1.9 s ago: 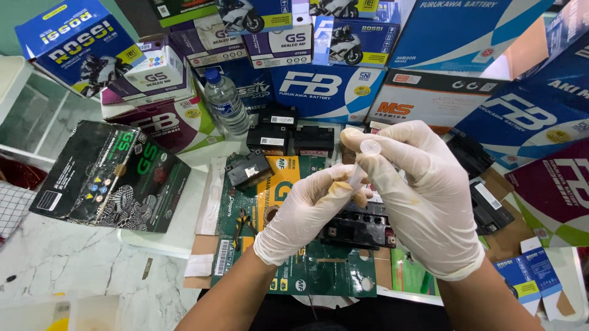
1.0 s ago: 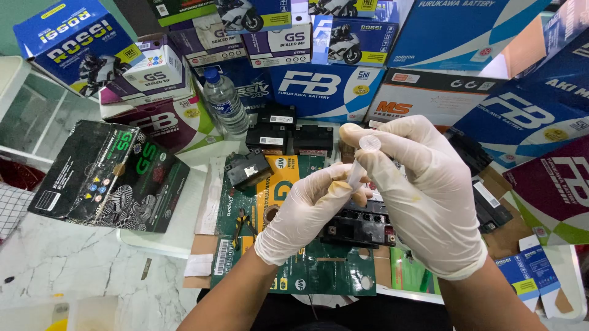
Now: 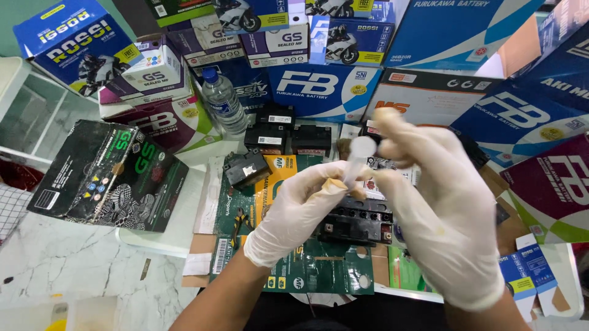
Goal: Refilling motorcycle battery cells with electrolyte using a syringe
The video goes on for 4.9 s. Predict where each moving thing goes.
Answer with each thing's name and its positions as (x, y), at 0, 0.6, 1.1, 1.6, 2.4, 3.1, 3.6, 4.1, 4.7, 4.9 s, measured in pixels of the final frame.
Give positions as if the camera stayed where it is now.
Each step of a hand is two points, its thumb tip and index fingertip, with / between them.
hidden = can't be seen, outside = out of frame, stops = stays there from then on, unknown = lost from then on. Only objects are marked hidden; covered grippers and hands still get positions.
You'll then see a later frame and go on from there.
clear plastic syringe: (355, 165) (295, 282) (283, 292) (278, 277) (276, 275) (278, 275) (280, 273) (277, 266) (292, 256) (317, 249)
left hand: (346, 189)/(361, 170) (307, 297)/(313, 291) (281, 300)/(283, 280) (265, 304)/(265, 258) (287, 319)/(269, 255) (282, 312)/(272, 258) (289, 305)/(275, 259) (285, 290)/(275, 261) (283, 288)/(277, 250) (309, 268)/(305, 230)
right hand: (380, 182)/(386, 119) (317, 312)/(310, 263) (288, 323)/(282, 268) (273, 330)/(276, 260) (277, 317)/(275, 263) (280, 314)/(278, 267) (279, 309)/(279, 268) (278, 292)/(281, 267) (305, 279)/(298, 246) (331, 263)/(317, 228)

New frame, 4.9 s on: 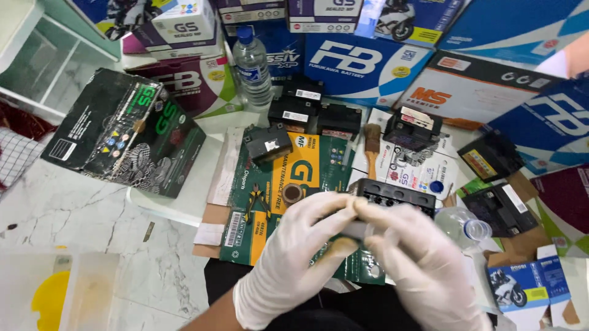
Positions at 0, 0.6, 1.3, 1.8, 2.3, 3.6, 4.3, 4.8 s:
clear plastic syringe: (359, 230) (421, 157) (410, 158) (400, 166) stops
left hand: (349, 248)/(352, 207) (406, 186)/(412, 148) (400, 189)/(404, 150) (393, 196)/(395, 159) (387, 197)/(393, 163) stops
right hand: (370, 246)/(358, 207) (432, 145)/(414, 129) (414, 160)/(410, 133) (404, 168)/(402, 147) (398, 170)/(395, 147) (401, 159)/(399, 141) (404, 156)/(404, 138) (404, 157)/(404, 141)

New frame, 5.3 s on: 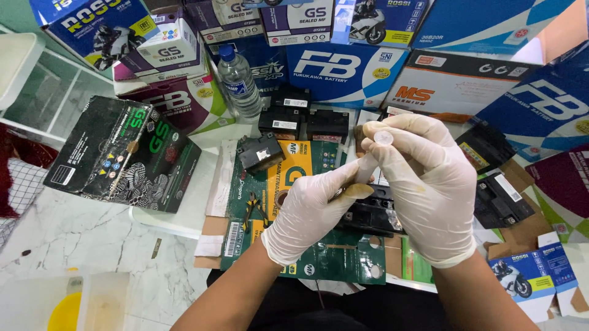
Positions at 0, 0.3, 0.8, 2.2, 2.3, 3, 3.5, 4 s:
clear plastic syringe: (371, 160) (372, 158) (379, 153) (386, 210) (349, 243) (307, 269) (308, 266) (307, 255)
left hand: (365, 195)/(365, 162) (365, 195)/(366, 160) (369, 197)/(370, 162) (315, 252)/(329, 229) (311, 258)/(329, 235) (292, 243)/(309, 244) (292, 239)/(311, 242) (293, 238)/(312, 243)
right hand: (374, 150)/(372, 135) (375, 145)/(376, 130) (387, 131)/(390, 115) (426, 246)/(452, 235) (375, 271)/(392, 259) (323, 297)/(315, 247) (322, 321)/(301, 252) (314, 286)/(308, 252)

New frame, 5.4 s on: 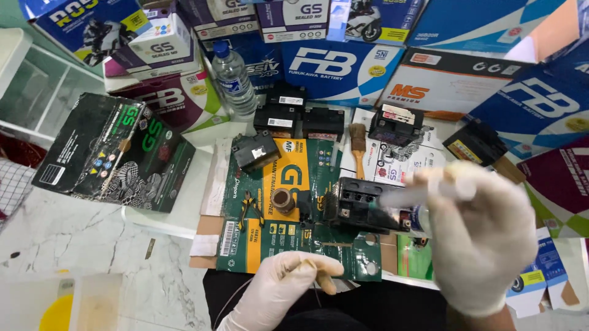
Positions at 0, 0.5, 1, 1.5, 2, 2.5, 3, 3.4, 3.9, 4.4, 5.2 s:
clear plastic syringe: (419, 195) (394, 165) (370, 166) (369, 166) (367, 166) (366, 164) (364, 163) (363, 162) (369, 165) (377, 169) (376, 162)
left hand: (316, 267)/(336, 271) (302, 241)/(324, 243) (342, 191)/(347, 162) (360, 194)/(363, 164) (357, 191)/(362, 164) (361, 188)/(364, 163) (361, 192)/(365, 168) (361, 192)/(364, 164) (361, 195)/(367, 169) (365, 198)/(372, 169) (363, 196)/(367, 170)
right hand: (428, 204)/(455, 183) (402, 174)/(420, 143) (378, 165)/(381, 148) (374, 165)/(365, 146) (373, 165)/(360, 149) (367, 166)/(363, 142) (368, 159)/(361, 138) (367, 160)/(359, 139) (374, 160)/(368, 141) (383, 170)/(384, 151) (384, 156)/(386, 135)

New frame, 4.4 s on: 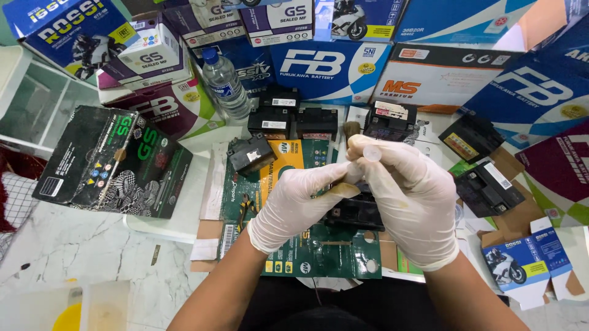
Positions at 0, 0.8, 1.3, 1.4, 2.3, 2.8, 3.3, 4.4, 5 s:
clear plastic syringe: (359, 168) (357, 161) (370, 156) (382, 161) (312, 259) (302, 246) (299, 242) (396, 173) (381, 164)
left hand: (350, 197)/(355, 168) (348, 195)/(350, 169) (342, 193)/(348, 158) (325, 198)/(327, 154) (292, 236)/(313, 242) (286, 229)/(304, 235) (284, 224)/(303, 232) (305, 219)/(320, 195) (333, 183)/(345, 155)
right hand: (363, 169)/(362, 150) (362, 155)/(362, 135) (377, 150)/(382, 129) (399, 148)/(407, 121) (332, 306)/(324, 248) (319, 283)/(308, 243) (310, 263)/(305, 240) (405, 173)/(427, 142) (378, 167)/(392, 136)

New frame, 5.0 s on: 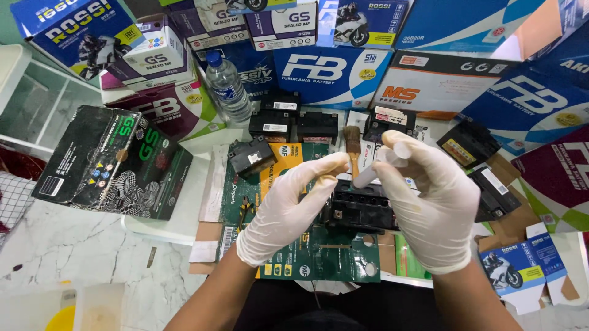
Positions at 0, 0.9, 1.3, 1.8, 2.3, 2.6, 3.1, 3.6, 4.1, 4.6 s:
clear plastic syringe: (377, 168) (352, 172) (350, 173) (348, 177) (347, 178) (345, 180) (345, 179) (353, 173) stops
left hand: (330, 187)/(342, 159) (345, 199)/(354, 170) (344, 199)/(352, 172) (344, 200)/(352, 174) (344, 203)/(350, 178) (345, 204)/(349, 181) (345, 202)/(351, 178) (346, 198)/(352, 175) (351, 196)/(355, 174) (351, 197)/(356, 169)
right hand: (375, 171)/(389, 141) (352, 176)/(346, 150) (349, 180)/(344, 153) (348, 183)/(345, 160) (348, 187)/(343, 166) (346, 190)/(339, 168) (346, 188)/(339, 168) (353, 179)/(344, 157) (357, 171)/(349, 149) (359, 168)/(351, 146)

